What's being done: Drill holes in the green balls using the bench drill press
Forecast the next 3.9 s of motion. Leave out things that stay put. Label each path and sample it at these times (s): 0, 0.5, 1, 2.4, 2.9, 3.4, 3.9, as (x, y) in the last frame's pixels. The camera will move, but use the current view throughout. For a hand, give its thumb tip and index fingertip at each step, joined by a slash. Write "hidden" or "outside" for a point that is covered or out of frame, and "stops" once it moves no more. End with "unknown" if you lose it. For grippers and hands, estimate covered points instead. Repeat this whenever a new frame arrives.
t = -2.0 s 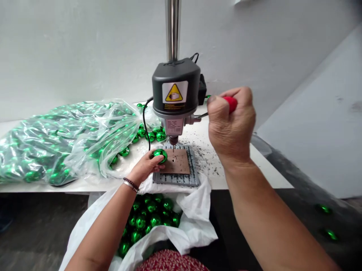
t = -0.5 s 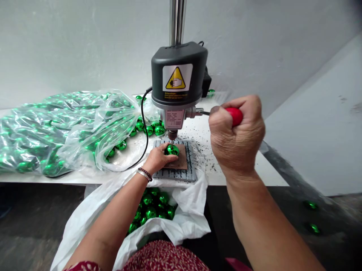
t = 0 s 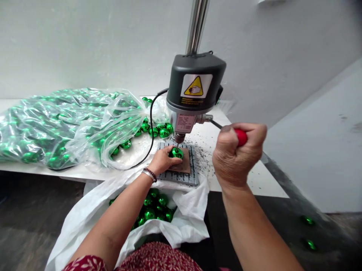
drill press lever with red knob: (239, 138) (228, 150) (252, 97) (253, 108) (251, 108) (247, 73) (248, 79)
shiny green ball: (176, 155) (177, 154) (171, 161) hidden hidden hidden hidden
shiny green ball: (126, 144) (126, 144) (126, 144) (138, 146) (167, 153) (172, 152) (176, 154)
left hand: (181, 161)/(177, 148) (181, 161)/(177, 148) (175, 168)/(173, 155) (143, 146)/(141, 145) (171, 152)/(170, 150) (178, 155)/(174, 150) (181, 160)/(176, 148)
right hand: (227, 128)/(228, 133) (218, 142)/(220, 143) (231, 90)/(238, 97) (236, 100)/(235, 104) (233, 97)/(237, 106) (239, 63)/(232, 78) (233, 70)/(233, 83)

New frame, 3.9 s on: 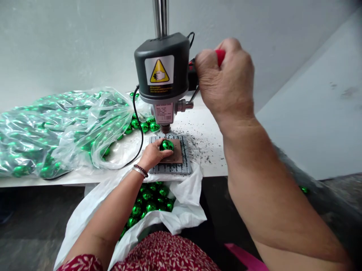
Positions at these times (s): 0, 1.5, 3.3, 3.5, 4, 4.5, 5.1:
drill press lever with red knob: (218, 58) (206, 136) hidden (225, 69) (221, 68) stops
shiny green ball: hidden hidden (126, 140) (125, 139) (143, 152) (149, 152) (161, 147)
left hand: (172, 152)/(167, 141) (172, 152)/(168, 142) (127, 146)/(125, 135) (128, 142)/(126, 132) (143, 151)/(147, 146) (154, 152)/(150, 147) (168, 146)/(165, 142)
right hand: (200, 50)/(205, 65) (195, 129)/(199, 130) unknown

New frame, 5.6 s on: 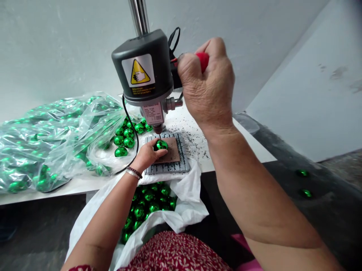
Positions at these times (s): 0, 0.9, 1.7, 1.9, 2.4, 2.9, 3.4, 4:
drill press lever with red knob: (200, 62) (203, 86) (204, 84) (203, 83) (204, 80) (206, 78) (203, 80) (202, 79)
left hand: (167, 151)/(161, 139) (169, 151)/(165, 145) (165, 145)/(162, 145) (165, 146)/(162, 146) (165, 145)/(161, 146) (166, 145)/(161, 148) (163, 147)/(158, 150) (169, 150)/(164, 148)
right hand: (182, 55)/(197, 66) (186, 77)/(194, 88) (185, 77)/(201, 83) (192, 75)/(200, 80) (194, 74)/(190, 74) (193, 76)/(186, 72) (194, 72)/(192, 72) (193, 74)/(190, 73)

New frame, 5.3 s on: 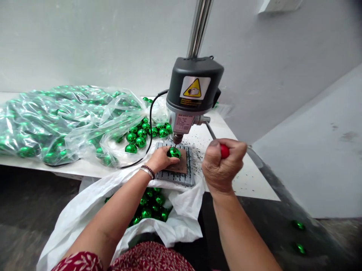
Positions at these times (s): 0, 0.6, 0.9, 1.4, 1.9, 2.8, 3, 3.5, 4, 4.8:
drill press lever with red knob: (223, 151) (246, 105) (250, 106) (249, 109) (247, 113) (241, 112) stops
shiny green ball: (174, 154) (165, 164) (145, 183) hidden hidden hidden hidden hidden hidden hidden
shiny green ball: (131, 149) (131, 149) (131, 149) (132, 146) (142, 146) (164, 155) (165, 156) (170, 155) stops
left hand: (178, 161)/(176, 155) (168, 172)/(166, 163) (144, 196)/(147, 175) (132, 144)/(130, 144) (145, 148)/(144, 142) (168, 158)/(166, 149) (170, 157)/(168, 150) (174, 157)/(172, 153) (172, 158)/(170, 146) (173, 160)/(171, 146)
right hand: (212, 144)/(214, 145) (228, 97)/(233, 104) (233, 101)/(231, 104) (235, 103)/(230, 106) (227, 107)/(233, 110) (229, 100)/(230, 108) (229, 100)/(230, 107) (232, 99)/(230, 108) (229, 98)/(232, 108) (223, 98)/(238, 109)

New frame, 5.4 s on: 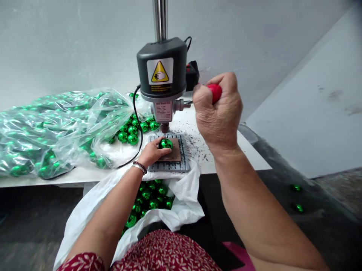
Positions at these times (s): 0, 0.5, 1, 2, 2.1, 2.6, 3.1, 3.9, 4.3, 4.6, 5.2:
drill press lever with red knob: (213, 93) (211, 114) (207, 126) (218, 79) (218, 80) (217, 81) (214, 80) (215, 94) (213, 106) (211, 115) (212, 111)
shiny green ball: (132, 139) (132, 139) (132, 139) (132, 138) (132, 136) (145, 143) (159, 145) (166, 146) stops
left hand: (171, 150)/(165, 138) (171, 151)/(167, 141) (171, 151)/(167, 142) (131, 140)/(130, 136) (135, 140)/(133, 134) (147, 142)/(147, 139) (165, 147)/(161, 142) (171, 151)/(165, 139) stops
right hand: (197, 86)/(205, 93) (199, 106)/(203, 111) (196, 116)/(199, 118) (200, 78)/(205, 81) (199, 77)/(205, 81) (198, 77)/(206, 83) (197, 72)/(207, 82) (198, 85)/(205, 93) (200, 99)/(205, 104) (199, 109)/(201, 113) (199, 104)/(201, 107)

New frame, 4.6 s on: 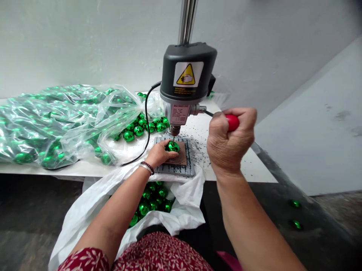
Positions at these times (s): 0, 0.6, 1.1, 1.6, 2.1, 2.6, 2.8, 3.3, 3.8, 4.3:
drill press lever with red knob: (231, 123) (233, 118) (241, 88) (242, 91) (240, 93) (239, 95) (238, 95) (239, 95) (240, 96) (237, 112)
shiny green ball: (173, 148) (173, 148) (141, 181) hidden hidden hidden hidden hidden hidden hidden
shiny green ball: (129, 136) (129, 136) (129, 136) (130, 137) (155, 144) (166, 145) (168, 146) (169, 147) (172, 148) (172, 148)
left hand: (177, 155)/(173, 142) (177, 155)/(173, 143) (142, 178)/(144, 160) (132, 142)/(132, 133) (155, 143)/(155, 143) (172, 151)/(168, 142) (173, 151)/(170, 141) (173, 150)/(170, 139) (176, 155)/(174, 140) (176, 155)/(173, 141)
right hand: (219, 115)/(220, 119) (220, 110)/(220, 113) (223, 86)/(227, 89) (222, 85)/(227, 90) (221, 86)/(228, 92) (228, 81)/(227, 94) (225, 82)/(227, 94) (224, 85)/(230, 94) (223, 88)/(230, 96) (224, 106)/(228, 111)

